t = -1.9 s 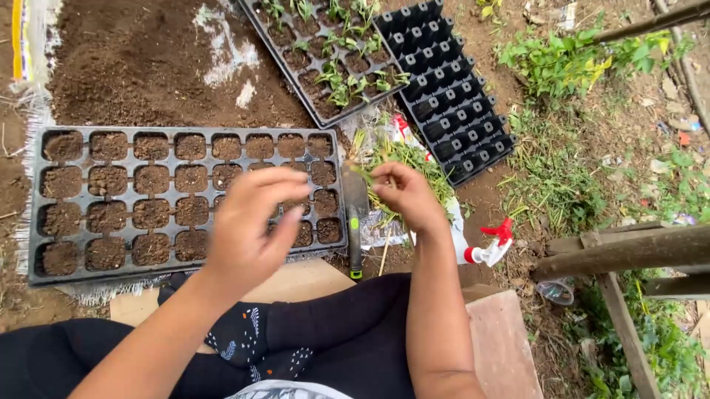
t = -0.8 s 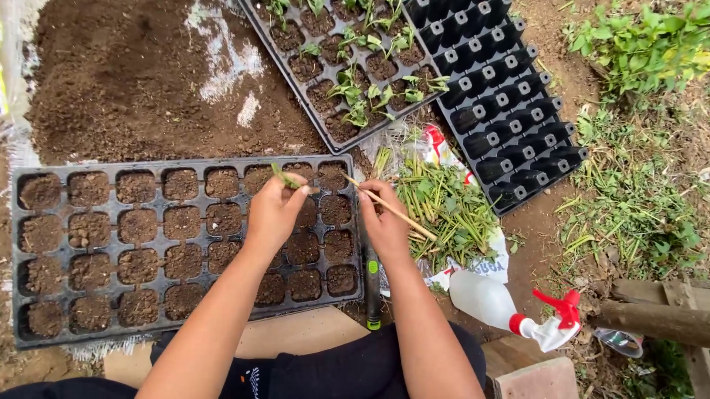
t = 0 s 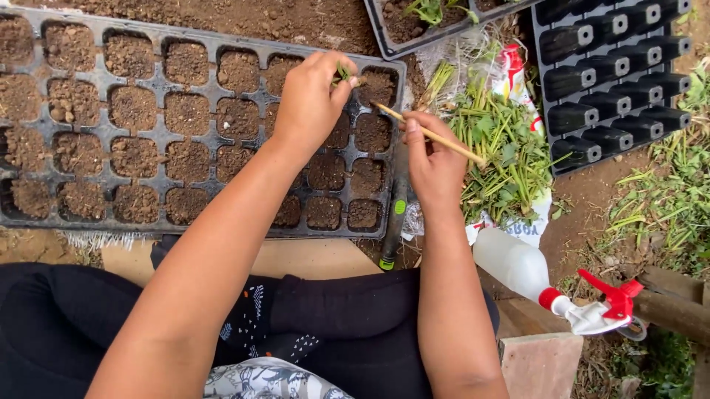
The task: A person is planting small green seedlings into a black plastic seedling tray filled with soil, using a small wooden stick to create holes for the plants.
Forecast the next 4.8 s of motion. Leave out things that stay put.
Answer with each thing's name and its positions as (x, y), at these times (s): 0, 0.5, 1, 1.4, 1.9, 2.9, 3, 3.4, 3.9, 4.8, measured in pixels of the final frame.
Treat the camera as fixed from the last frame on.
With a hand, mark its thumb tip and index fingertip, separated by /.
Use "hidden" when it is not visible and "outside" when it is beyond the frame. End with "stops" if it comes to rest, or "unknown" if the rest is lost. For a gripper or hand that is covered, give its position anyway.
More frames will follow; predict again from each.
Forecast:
thin wooden stick: (429, 133) (416, 128) (424, 129) (419, 129) (415, 139) (421, 131) (424, 134) (428, 136) (450, 129) (578, 166)
long slender green seedling: (345, 75) (356, 83) (360, 87) (364, 85) (362, 82) (361, 80) (361, 80) (362, 82) (362, 96) (362, 96)
left hand: (347, 82)/(352, 74) (356, 89)/(362, 79) (357, 91)/(365, 78) (365, 90)/(369, 80) (361, 85)/(368, 74) (363, 84)/(367, 78) (362, 83)/(367, 77) (361, 84)/(369, 76) (356, 95)/(361, 46) (336, 116)/(355, 92)
right hand: (408, 124)/(406, 113) (406, 117)/(398, 107) (415, 118)/(404, 111) (409, 118)/(400, 110) (405, 124)/(392, 120) (410, 120)/(400, 116) (412, 120)/(399, 118) (420, 122)/(408, 119) (439, 116)/(429, 113) (577, 152)/(566, 140)

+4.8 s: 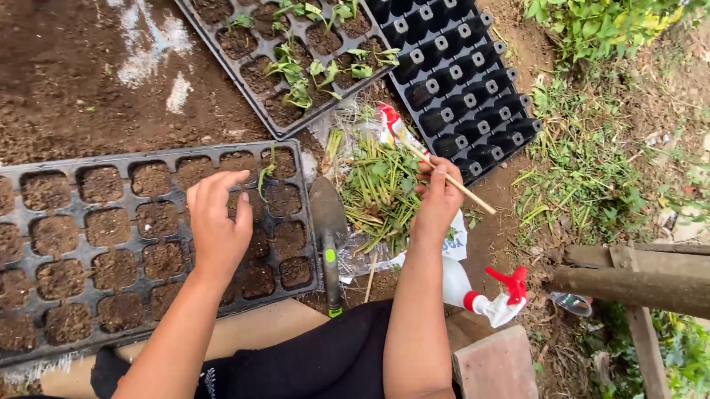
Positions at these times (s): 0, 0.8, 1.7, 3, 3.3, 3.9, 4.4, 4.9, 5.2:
thin wooden stick: (448, 177) (394, 168) (281, 180) (282, 178) (273, 181) (276, 183) (276, 186) (287, 175) (282, 174)
tiny green stem seedling: hidden hidden (179, 174) (223, 166) (228, 168) (229, 164) stops
left hand: (242, 195)/(249, 174) (248, 226)/(260, 213) (189, 176)/(195, 163) (229, 169)/(230, 160) (233, 169)/(233, 161) (230, 164)/(233, 161) (235, 166)/(234, 161) stops
right hand: (443, 167)/(432, 161) (377, 182)/(386, 153) (267, 178)/(268, 174) (271, 174)/(269, 178) (264, 177)/(259, 180) (264, 177)/(261, 184) (266, 181)/(264, 189) (280, 167)/(276, 176) (274, 170)/(272, 174)

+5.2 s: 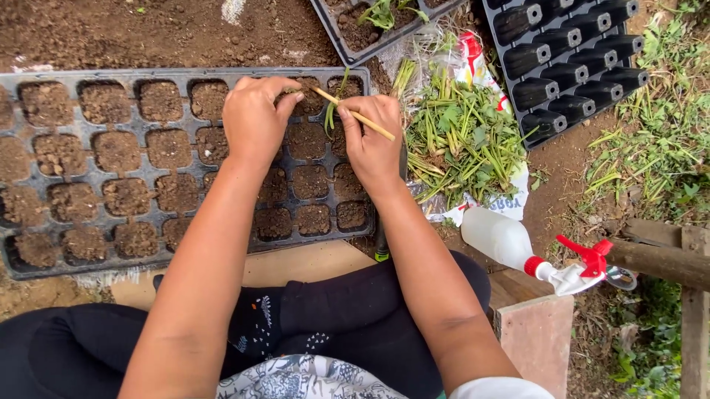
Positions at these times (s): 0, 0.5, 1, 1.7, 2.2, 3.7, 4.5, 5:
thin wooden stick: (353, 113) (360, 116) (349, 129) (476, 116) (442, 124) (297, 128) (289, 122) (292, 122)
small leafy green seedling: hidden hidden hidden hidden hidden (218, 92) (233, 99) (238, 95)
left hand: (293, 97)/(294, 92) (295, 96)/(294, 86) (291, 95)/(295, 89) (275, 115)/(259, 70) (272, 153)/(273, 125) (226, 96)/(227, 83) (240, 97)/(239, 87) (235, 96)/(237, 88)
right hand: (344, 107)/(340, 111) (349, 110)/(346, 114) (343, 123)/(335, 127) (464, 104)/(450, 98) (432, 143)/(432, 118) (298, 128)/(290, 126) (289, 125)/(282, 119) (289, 122)/(283, 119)

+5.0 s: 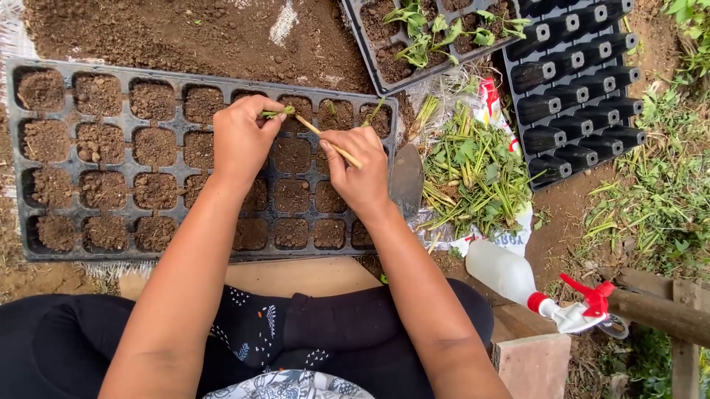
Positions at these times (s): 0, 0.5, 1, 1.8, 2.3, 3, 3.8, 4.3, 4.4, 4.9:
thin wooden stick: (327, 141) (338, 140) (331, 140) (326, 147) (317, 160) (336, 148) (352, 143) (426, 137) (505, 139) (469, 150)
left hand: (276, 112)/(279, 106) (273, 117)/(277, 110) (278, 120)/(282, 111) (279, 114)/(285, 107) (275, 118)/(286, 109) (273, 120)/(285, 111) (278, 117)/(281, 101) (274, 127)/(268, 89) (257, 139)/(249, 99) (246, 195)/(242, 169)
right hand: (324, 140)/(319, 137) (340, 137)/(331, 135) (330, 140)/(323, 137) (326, 147)/(319, 144) (314, 158)/(306, 156) (333, 144)/(326, 146) (353, 139)/(342, 137) (429, 132)/(411, 130) (510, 143)/(495, 133) (447, 171)/(459, 149)

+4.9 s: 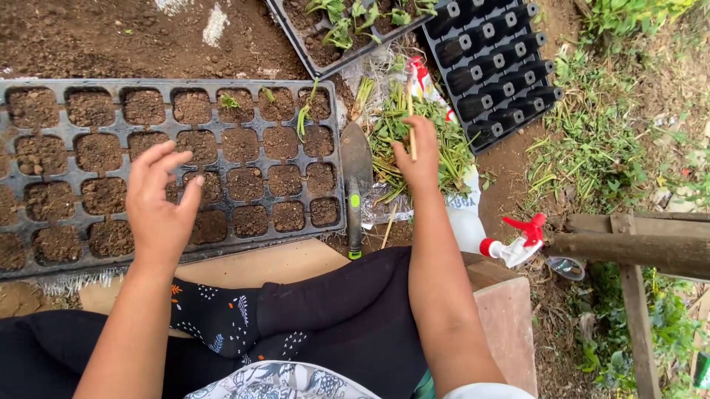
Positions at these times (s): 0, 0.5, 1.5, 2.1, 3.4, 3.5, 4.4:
thin wooden stick: (410, 120) (424, 121) (212, 121) (202, 123) (335, 144) (409, 153) (448, 140)
broad-leafed green seedling: hidden hidden (131, 95) (180, 101) (189, 107) (186, 102) (170, 88)
left hand: (197, 183)/(189, 156) (277, 210)/(278, 195) (130, 112)/(116, 100) (161, 111)/(157, 102) (164, 121)/(158, 97) (162, 121)/(153, 95) (239, 256)/(252, 220)
right hand: (395, 143)/(402, 120) (397, 146)/(414, 125) (205, 124)/(201, 118) (201, 122)/(191, 121) (329, 145)/(315, 138) (399, 146)/(388, 137) (427, 170)/(433, 139)

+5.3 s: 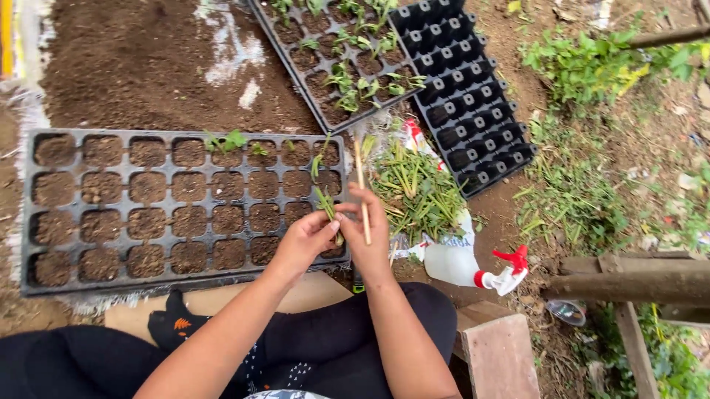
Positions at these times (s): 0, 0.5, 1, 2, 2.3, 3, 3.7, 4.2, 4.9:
thin wooden stick: (362, 191) (360, 199) (340, 201) (202, 171) (191, 170) (184, 169) (187, 177) (200, 172) (263, 192)
multi-stemmed green seedling: (327, 207) (312, 207) (296, 210) (124, 136) (141, 137) (159, 140) (171, 140) (165, 142) (149, 137)
left hand: (338, 225)/(340, 215) (326, 220)/(326, 208) (305, 241)/(301, 237) (140, 144)/(141, 136) (152, 145)/(149, 138) (160, 150)/(161, 143) (170, 150)/(170, 143) (164, 149)/(162, 140) (125, 160)/(113, 120)
right hand: (339, 218)/(348, 190) (337, 221)/(347, 208) (321, 224)/(328, 215) (202, 174)/(193, 161) (189, 171)/(182, 165) (184, 172)/(175, 166) (186, 177)/(178, 175) (203, 173)/(190, 166) (269, 197)/(256, 188)

